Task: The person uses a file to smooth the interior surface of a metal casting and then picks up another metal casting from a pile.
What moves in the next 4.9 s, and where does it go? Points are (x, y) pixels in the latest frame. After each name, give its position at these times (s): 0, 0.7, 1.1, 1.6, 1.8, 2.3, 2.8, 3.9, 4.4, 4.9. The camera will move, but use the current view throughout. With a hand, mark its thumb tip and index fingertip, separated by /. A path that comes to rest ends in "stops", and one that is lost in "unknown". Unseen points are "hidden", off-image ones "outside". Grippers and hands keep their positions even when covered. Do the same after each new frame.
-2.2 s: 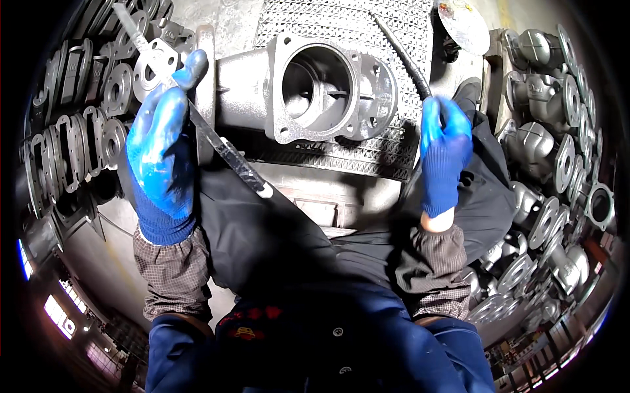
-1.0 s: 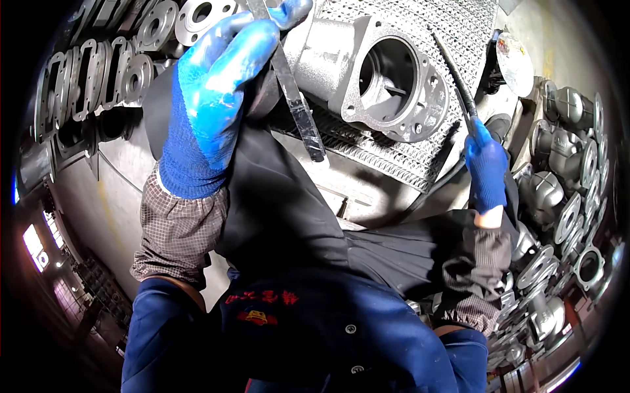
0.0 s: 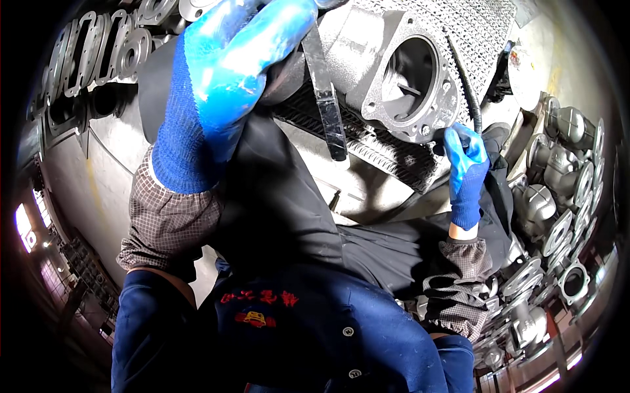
long flat metal file: (317, 59) (324, 67) (325, 70) (326, 72) (326, 72) (328, 71) hidden (326, 71) stops
left hand: (279, 18)/outside (281, 26)/outside (293, 27)/outside (281, 20)/outside (280, 17)/outside (286, 24)/outside unknown
right hand: (449, 132)/(452, 126) (476, 125)/(462, 110) (466, 118)/(460, 102) (464, 116)/(459, 99) (462, 115)/(456, 101) (460, 115)/(458, 100) (459, 115)/(458, 100) (477, 114)/(469, 96) (485, 101)/(467, 87) (475, 131)/(469, 111)

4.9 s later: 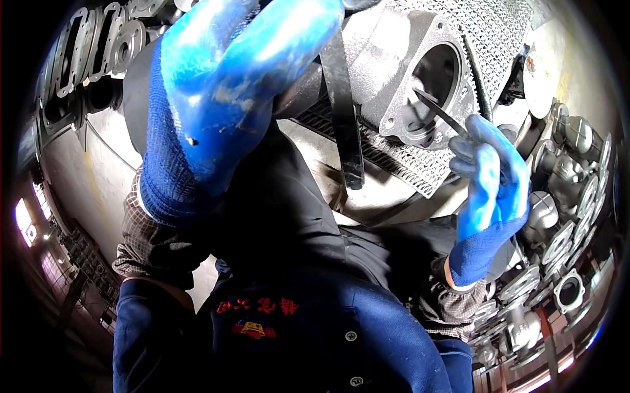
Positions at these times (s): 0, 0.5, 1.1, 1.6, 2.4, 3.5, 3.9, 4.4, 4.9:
flanged metal valve casting: (399, 73) (399, 73) (399, 73) (398, 73) (381, 66) (465, 77) (435, 56) (448, 71) (402, 58)
long flat metal file: (335, 78) (336, 78) (335, 78) (334, 77) (274, 50) (401, 63) (423, 76) (372, 51) (318, 53)
small thin metal scraper: (443, 114) (440, 104) (433, 110) (437, 103) (516, 102) hidden hidden hidden hidden
right hand: (490, 146)/(486, 123) (479, 144)/(476, 118) (468, 137)/(469, 117) (467, 133)/(470, 115) (519, 157)/(531, 125) (468, 82)/(507, 72) (438, 71)/(474, 71) (447, 68)/(491, 73) (496, 117)/(494, 97)

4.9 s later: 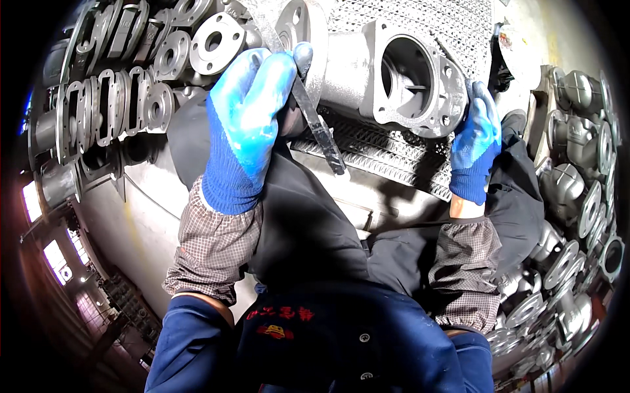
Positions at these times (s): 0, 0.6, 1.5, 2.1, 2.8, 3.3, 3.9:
flanged metal valve casting: (374, 77) (379, 86) (372, 92) (365, 90) (355, 90) (338, 91) (326, 89)
long flat metal file: (298, 90) (272, 60) (254, 80) (265, 76) (233, 100) (216, 100) (215, 100)
small thin metal scraper: hidden (475, 97) (507, 79) hidden hidden hidden hidden
left hand: (294, 76)/(304, 65) (285, 80)/(292, 90) (254, 83)/(261, 73) (268, 75)/(277, 62) (240, 83)/(248, 59) (225, 76)/(224, 49) (240, 85)/(224, 46)
right hand: (484, 102)/(479, 84) (479, 126)/(477, 105) (500, 106)/(509, 88) (554, 112)/(553, 97) (488, 195)/(488, 188) (484, 195)/(484, 189) (488, 200)/(489, 194)

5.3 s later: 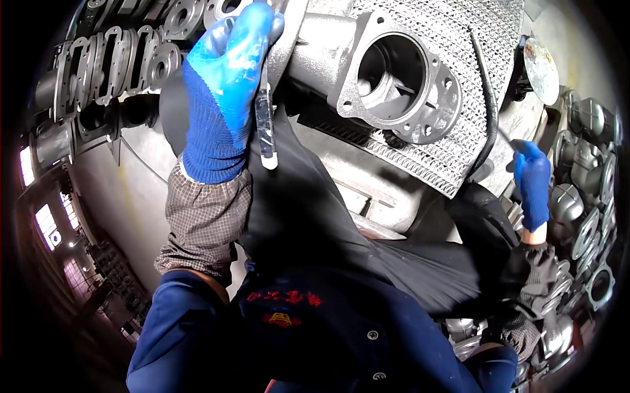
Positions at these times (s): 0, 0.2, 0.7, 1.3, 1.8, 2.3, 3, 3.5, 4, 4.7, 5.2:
flanged metal valve casting: (366, 71) (364, 68) (365, 68) (370, 76) (345, 81) (332, 88) (337, 84) (356, 74) (397, 120) (395, 68) (353, 55)
long flat metal file: (265, 84) (269, 90) (272, 100) (238, 59) (202, 56) (187, 49) (194, 44) (223, 41) (345, 122) (476, 166) (454, 104)
small thin metal scraper: (508, 140) (466, 149) (484, 166) (523, 121) (524, 114) (519, 102) (516, 97) (541, 113) hidden hidden hidden
left hand: (250, 28)/(257, 8) (269, 40)/(278, 6) (269, 43)/(284, 13) (232, 54)/(233, 30) (204, 70)/(206, 35) (194, 78)/(183, 44) (200, 75)/(192, 40) (223, 66)/(215, 38) (330, 56)/(336, 56) (323, 54)/outside (265, 52)/(258, 6)
right hand: (510, 154)/(504, 144) (479, 176)/(477, 160) (511, 189)/(489, 169) (523, 135)/(517, 125) (525, 134)/(524, 126) (521, 119)/(521, 109) (524, 102)/(518, 98) (533, 118)/(531, 115) (349, 34)/(353, 3) (492, 127)/(480, 116) (459, 94)/(451, 83)

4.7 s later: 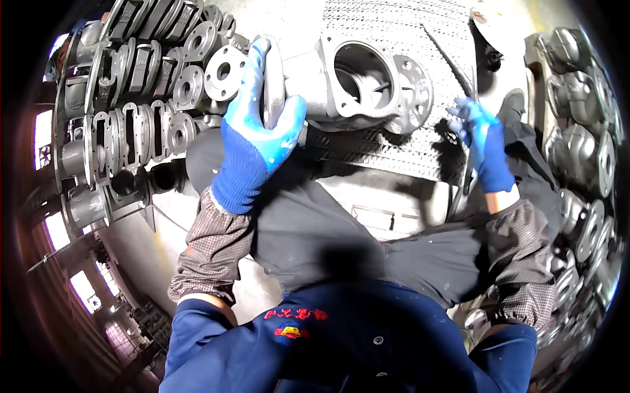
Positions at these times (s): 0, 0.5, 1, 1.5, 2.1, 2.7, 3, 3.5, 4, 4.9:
flanged metal valve casting: (345, 86) (323, 89) (313, 94) (321, 99) (333, 118) (341, 100) (342, 88) (335, 67) (322, 90) (329, 90)
long flat metal file: (471, 147) (428, 98) (418, 72) (426, 136) (416, 180) (412, 176) (416, 160) (409, 125) (416, 119) (458, 95)
left hand: (289, 97)/(260, 44) (253, 107)/(238, 74) (252, 120)/(243, 95) (266, 115)/(228, 79) (282, 137)/(249, 69) (307, 101)/(263, 35) (311, 56)/(270, 20) (271, 57)/(244, 18) (245, 78)/(242, 48) (269, 63)/(267, 33)
right hand: (470, 104)/(457, 99) (427, 87)/(420, 82) (408, 72)/(409, 59) (423, 103)/(412, 96) (423, 123)/(409, 120) (425, 112)/(409, 109) (420, 101)/(406, 98) (408, 93)/(404, 83) (406, 82)/(393, 78) (453, 57)/(433, 65)

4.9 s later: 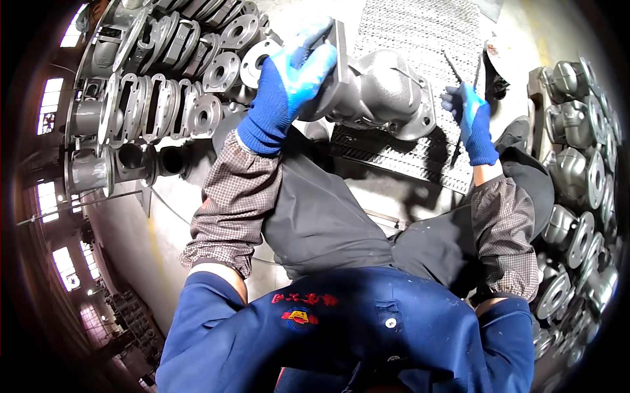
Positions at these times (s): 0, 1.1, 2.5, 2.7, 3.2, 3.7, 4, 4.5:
flanged metal valve casting: (374, 88) (396, 100) hidden hidden hidden hidden hidden hidden
long flat metal file: (467, 113) (441, 67) hidden hidden hidden hidden hidden (243, 82)
flanged metal valve casting: (209, 116) (209, 116) (209, 116) (209, 116) (209, 116) (209, 116) (209, 116) (213, 130)
left hand: (332, 55)/(329, 31) (353, 80)/(357, 47) unknown
right hand: (465, 81)/(448, 86) (430, 68)/(423, 62) unknown

